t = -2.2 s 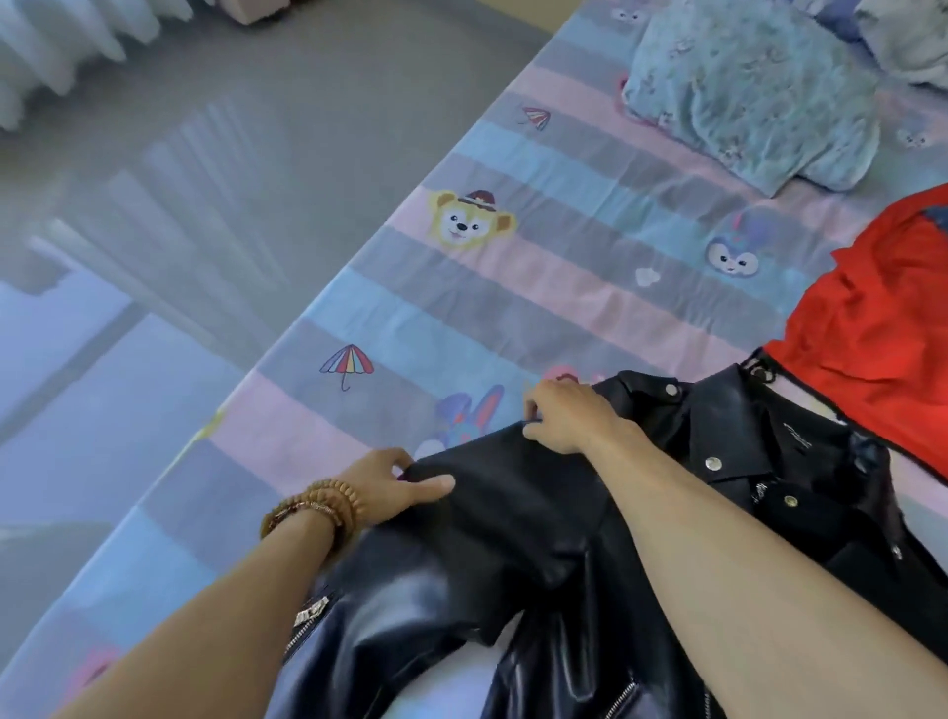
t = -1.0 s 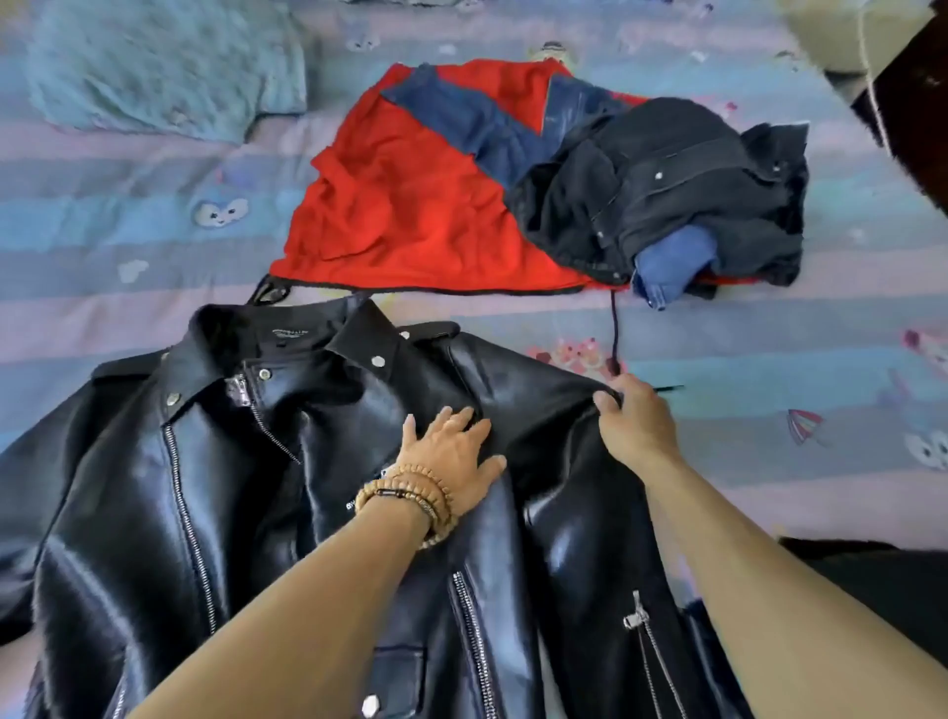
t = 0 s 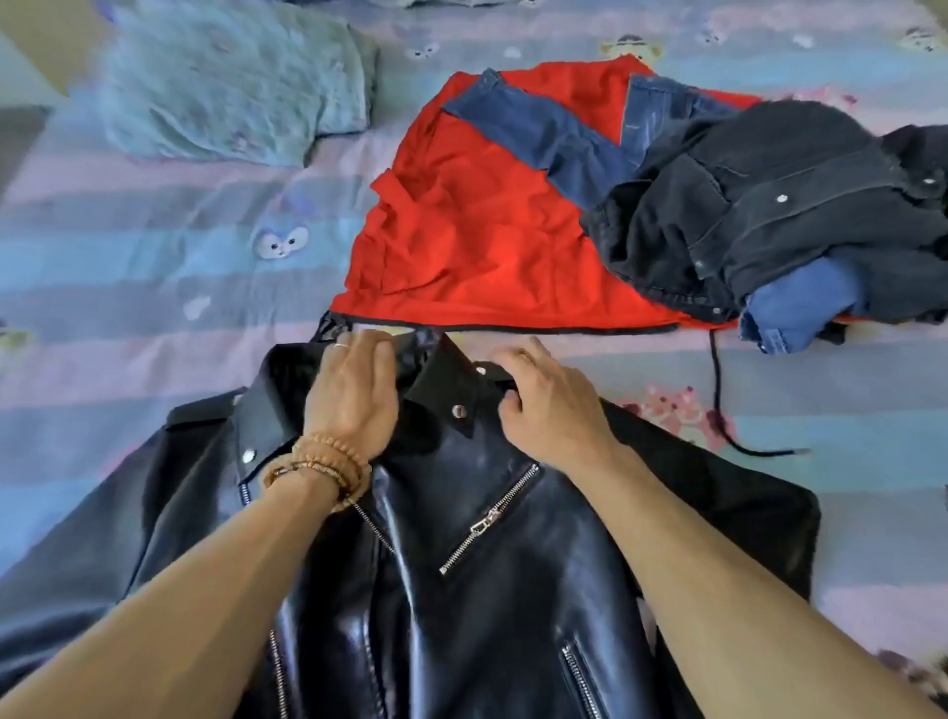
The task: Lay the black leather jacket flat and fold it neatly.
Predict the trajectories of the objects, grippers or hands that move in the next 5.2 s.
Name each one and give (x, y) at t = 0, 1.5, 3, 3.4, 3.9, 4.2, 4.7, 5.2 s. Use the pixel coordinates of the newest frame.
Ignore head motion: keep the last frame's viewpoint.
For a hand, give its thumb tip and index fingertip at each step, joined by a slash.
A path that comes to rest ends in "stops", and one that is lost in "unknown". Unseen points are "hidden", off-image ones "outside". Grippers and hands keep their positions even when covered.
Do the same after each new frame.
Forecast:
black leather jacket: (407, 586) (380, 539) (367, 674) (357, 692) outside (360, 703) (294, 711) (314, 618)
left hand: (378, 346)/(388, 347) (336, 403)/(339, 394) outside outside outside outside/(16, 714) outside (94, 490)/(76, 517)
right hand: (509, 398)/(490, 357) (442, 390)/(425, 405) outside outside outside outside/(174, 704) (134, 664)/(165, 623) (214, 497)/(244, 468)

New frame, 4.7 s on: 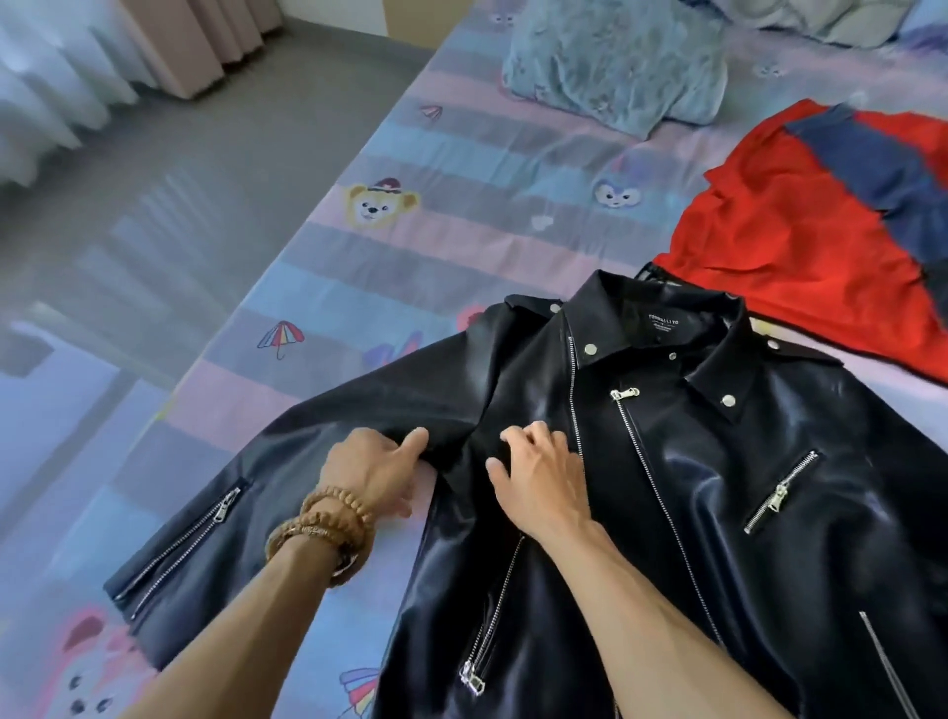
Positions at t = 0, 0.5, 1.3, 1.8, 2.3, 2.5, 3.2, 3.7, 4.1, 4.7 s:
black leather jacket: (637, 541) (624, 489) (616, 482) (656, 499) (649, 501) (645, 519) (654, 552) (654, 576) (669, 603) (660, 592)
left hand: (421, 427)/(411, 482) (465, 325)/(443, 340) (545, 306)/(533, 273) (634, 355)/(631, 346) (655, 415)/(640, 434) (683, 490)/(665, 481) (689, 644)/(678, 633) outside outside/(664, 708) (610, 613)/(593, 634)
right hand: (490, 457)/(500, 441) (542, 368)/(558, 358) (643, 314)/(646, 290) (755, 415)/(731, 405) (670, 374)/(665, 344) (719, 430)/(718, 412) (863, 705)/(867, 681) outside outside outside/(742, 691)

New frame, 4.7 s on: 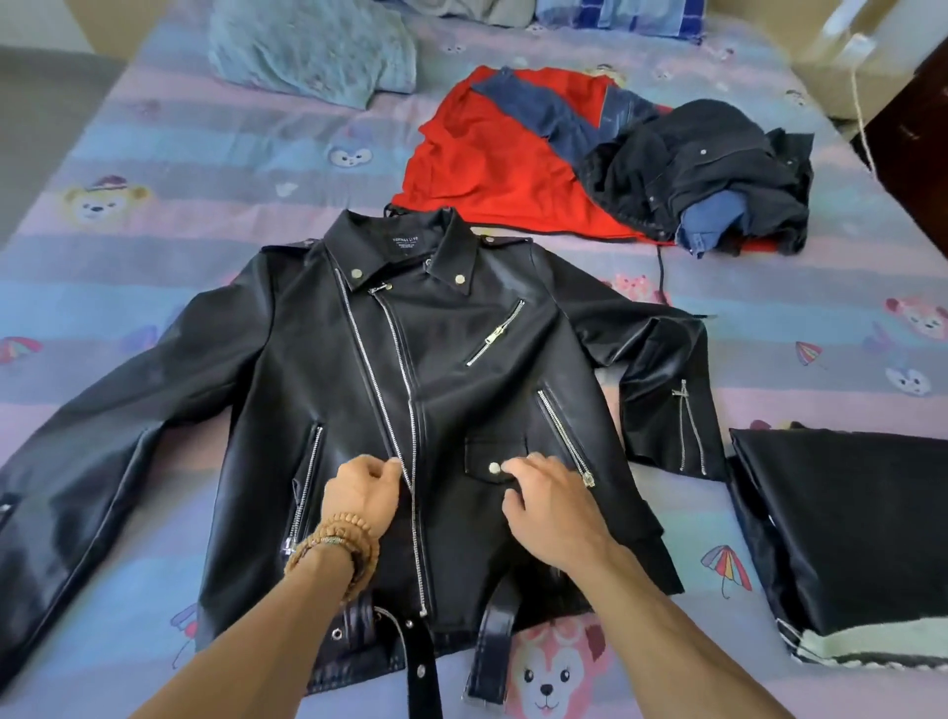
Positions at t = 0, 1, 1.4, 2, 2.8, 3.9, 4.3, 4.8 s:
black leather jacket: (430, 422) (418, 382) (429, 404) (417, 420) (374, 398) (405, 385) stops
left hand: (401, 455)/(396, 479) (388, 371)/(381, 363) (384, 360)/(380, 358) (336, 649)/(360, 562) (66, 461)/(42, 419) (314, 396)/(329, 364) (302, 343)/(321, 339) (275, 280)/(271, 272)
right hand: (509, 484)/(499, 463) (407, 279)/(400, 258) (423, 337)/(416, 322) (430, 621)/(416, 616) (212, 435)/(208, 386) (412, 369)/(456, 376) (406, 408)/(435, 377) (324, 396)/(370, 365)

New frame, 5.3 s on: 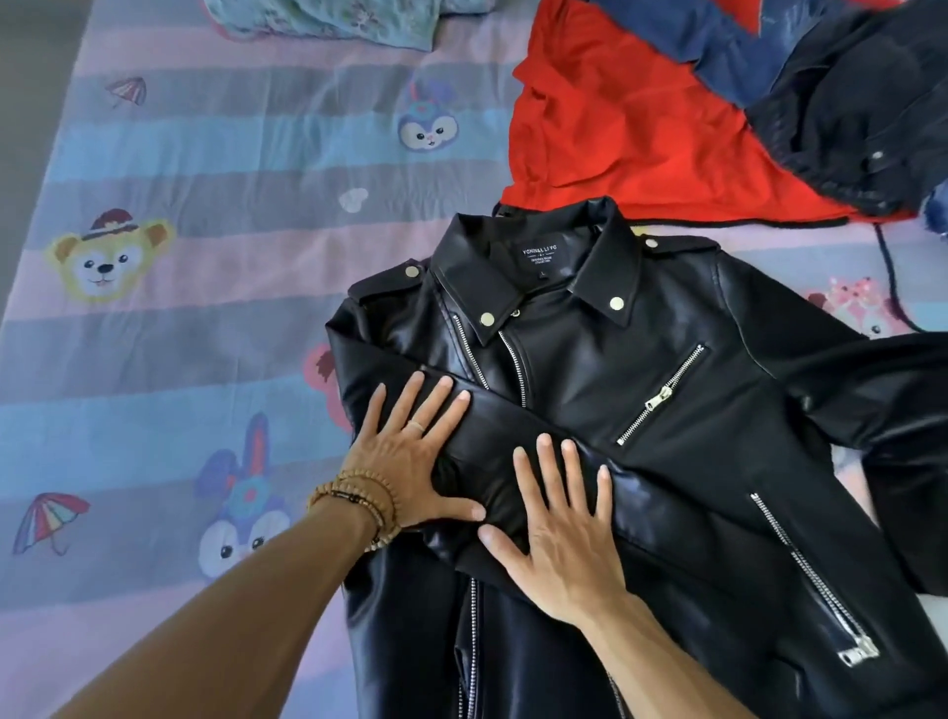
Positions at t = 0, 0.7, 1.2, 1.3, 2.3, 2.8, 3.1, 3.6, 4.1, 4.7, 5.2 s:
black leather jacket: (592, 474) (658, 489) (709, 492) (740, 504) (620, 508) (598, 486) (600, 506) (556, 535) (646, 551) (634, 513) (597, 476)
left hand: (486, 512)/(462, 389) (841, 551)/(776, 424) (823, 458)/(751, 426) (801, 430)/(768, 436) (538, 534)/(492, 458) (661, 471)/(590, 420) (566, 570)/(488, 552) outside outside/(502, 716) (593, 549)/(480, 514) (604, 564)/(471, 522)
right hand: (483, 530)/(519, 454) outside outside outside (722, 422)/(691, 389) (669, 378)/(648, 323) (619, 412)/(579, 368) (450, 547)/(343, 544) (499, 486)/(466, 486) (475, 460)/(464, 443) (450, 350)/(425, 295)

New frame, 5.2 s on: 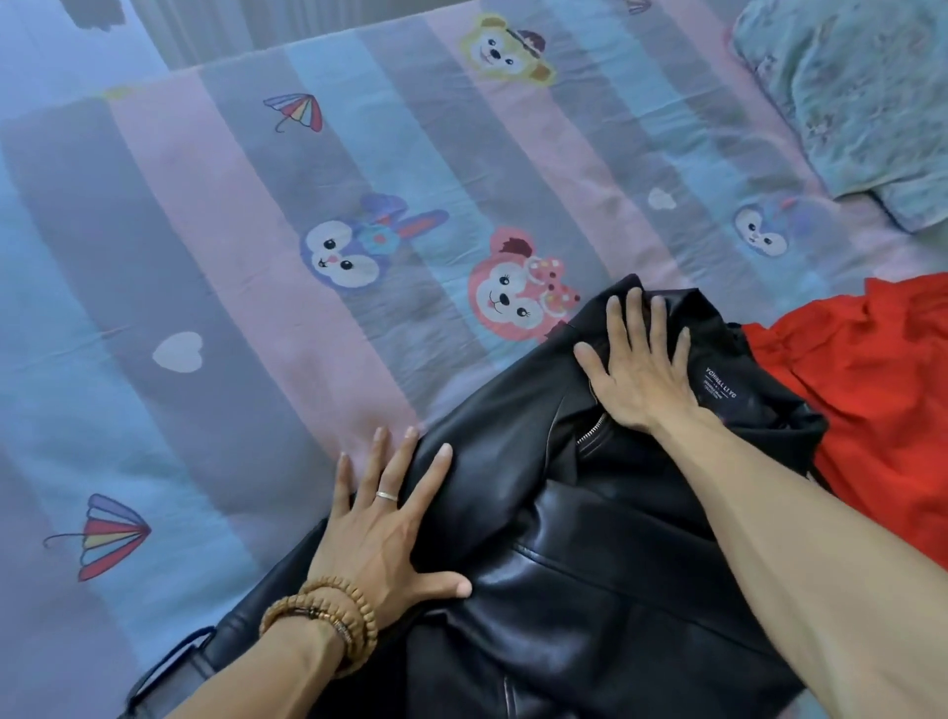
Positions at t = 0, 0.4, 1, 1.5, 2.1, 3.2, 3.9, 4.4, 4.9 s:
black leather jacket: (548, 549) (513, 584) (516, 680) (528, 658) (504, 681) (522, 553) (478, 630) (477, 630) (410, 700)
left hand: (472, 595)/(443, 443) outside/(356, 550) outside/(432, 609) outside outside (517, 623)/(454, 524) outside/(322, 690) outside/(320, 695) outside/(247, 662)
right hand: (582, 349)/(615, 303) (470, 442)/(494, 384) (596, 673)/(590, 595) outside/(679, 668) (694, 642)/(649, 609) (593, 530)/(647, 470) outside outside outside

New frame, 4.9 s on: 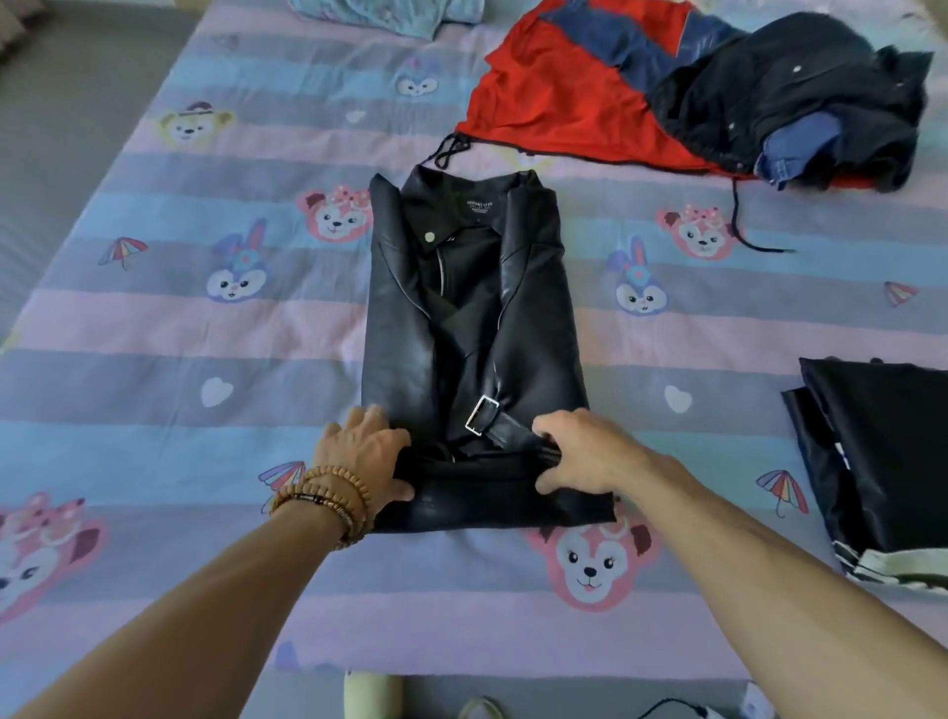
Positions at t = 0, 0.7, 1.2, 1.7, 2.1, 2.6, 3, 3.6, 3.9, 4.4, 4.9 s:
black leather jacket: (471, 356) (500, 363) (559, 425) (543, 417) (518, 364) (442, 331) (458, 346) (471, 343) (467, 337) (461, 351) (587, 344)
left hand: (411, 487)/(406, 439) (488, 467)/(445, 449) (517, 407)/(586, 342) (495, 435)/(571, 358) (437, 430)/(444, 388) (312, 261)/(384, 333) (392, 347)/(378, 360) (346, 317)/(313, 337) (403, 332)/(336, 329) (397, 338)/(336, 329) (497, 287)/(453, 256)
right hand: (539, 488)/(545, 450) (566, 509)/(543, 449) (706, 522)/(645, 477) (709, 510)/(652, 482) (662, 394)/(611, 381) (448, 270)/(440, 282) (447, 291)/(437, 203) (469, 241)/(505, 250) (460, 262)/(462, 230) (482, 271)/(489, 228) (691, 251)/(697, 203)

